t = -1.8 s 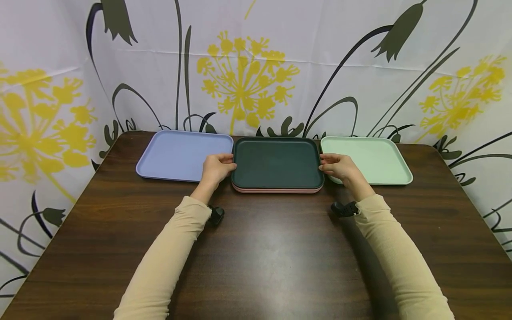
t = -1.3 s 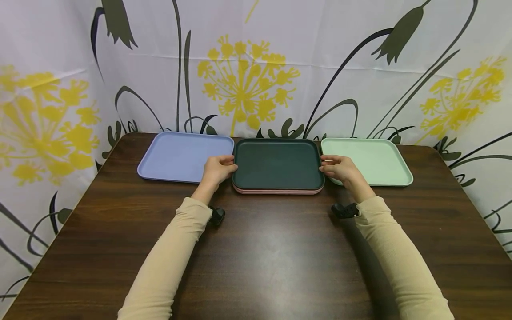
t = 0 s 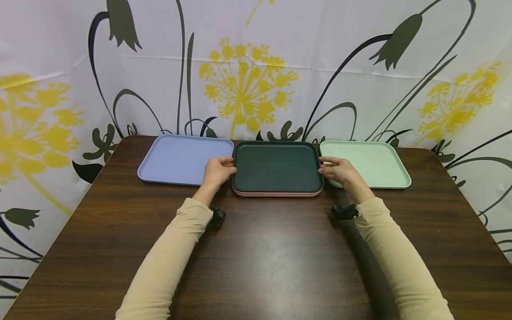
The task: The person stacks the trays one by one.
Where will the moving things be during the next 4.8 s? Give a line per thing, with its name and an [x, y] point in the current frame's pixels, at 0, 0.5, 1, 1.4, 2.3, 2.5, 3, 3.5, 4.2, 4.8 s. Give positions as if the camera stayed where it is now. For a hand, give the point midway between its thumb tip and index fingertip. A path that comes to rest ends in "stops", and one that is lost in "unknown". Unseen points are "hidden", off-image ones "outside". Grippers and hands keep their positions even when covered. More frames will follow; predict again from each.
right hand: [308, 164] [322, 162] [349, 162] [366, 165] [391, 172] [396, 174] [401, 177] [397, 180] [393, 181] [393, 180]

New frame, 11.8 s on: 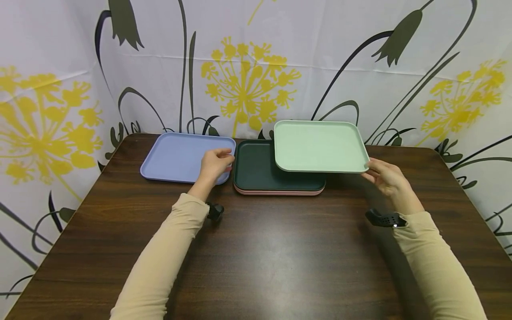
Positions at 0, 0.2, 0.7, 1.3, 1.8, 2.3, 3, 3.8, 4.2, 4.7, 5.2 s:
light green tray: [321, 146] [314, 147] [304, 148] [293, 151] [290, 150] [286, 149] [285, 152] [282, 156] stops
left hand: [223, 153] [224, 151] [231, 150] [233, 150] [236, 153] [233, 153] [233, 155] [230, 158] stops
right hand: [353, 162] [348, 162] [338, 162] [328, 163] [324, 164] [321, 160] [319, 163] [314, 166] stops

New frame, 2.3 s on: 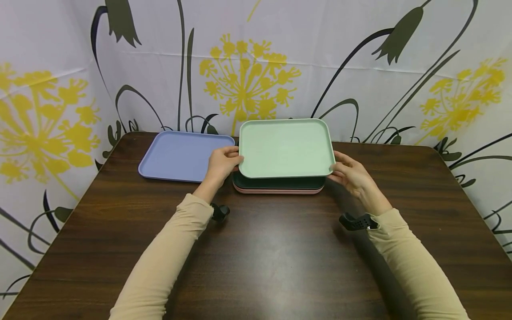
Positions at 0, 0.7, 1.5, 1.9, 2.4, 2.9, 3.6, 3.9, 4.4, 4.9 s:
light green tray: [286, 148] [285, 151] [281, 154] [280, 155] [280, 156] [280, 157] stops
left hand: [232, 152] [232, 154] [228, 157] [228, 157] [227, 158] [226, 159] [226, 161] stops
right hand: [320, 159] [318, 162] [314, 165] [314, 167] stops

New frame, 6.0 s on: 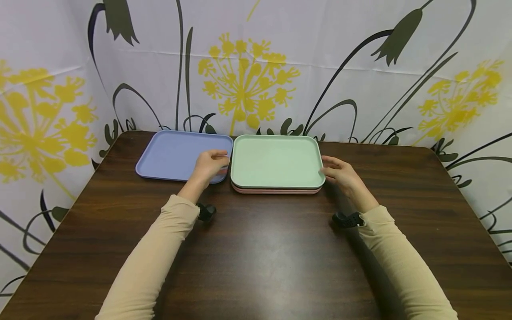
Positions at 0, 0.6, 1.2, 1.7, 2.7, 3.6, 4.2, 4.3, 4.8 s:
left hand: [218, 156] [189, 149] [163, 148] [142, 149] [129, 161] [133, 167] stops

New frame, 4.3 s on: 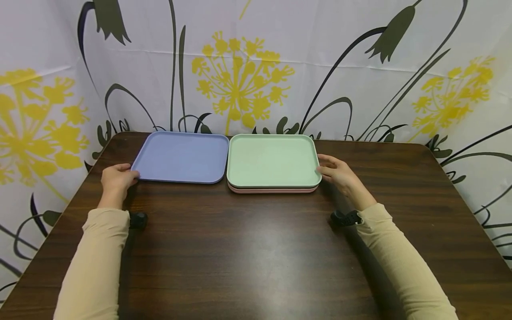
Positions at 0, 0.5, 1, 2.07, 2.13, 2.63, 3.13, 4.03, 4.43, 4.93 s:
lavender blue tray: [181, 157] [179, 158] [177, 159] hidden hidden hidden [169, 160] [168, 148] [172, 146] [176, 146]

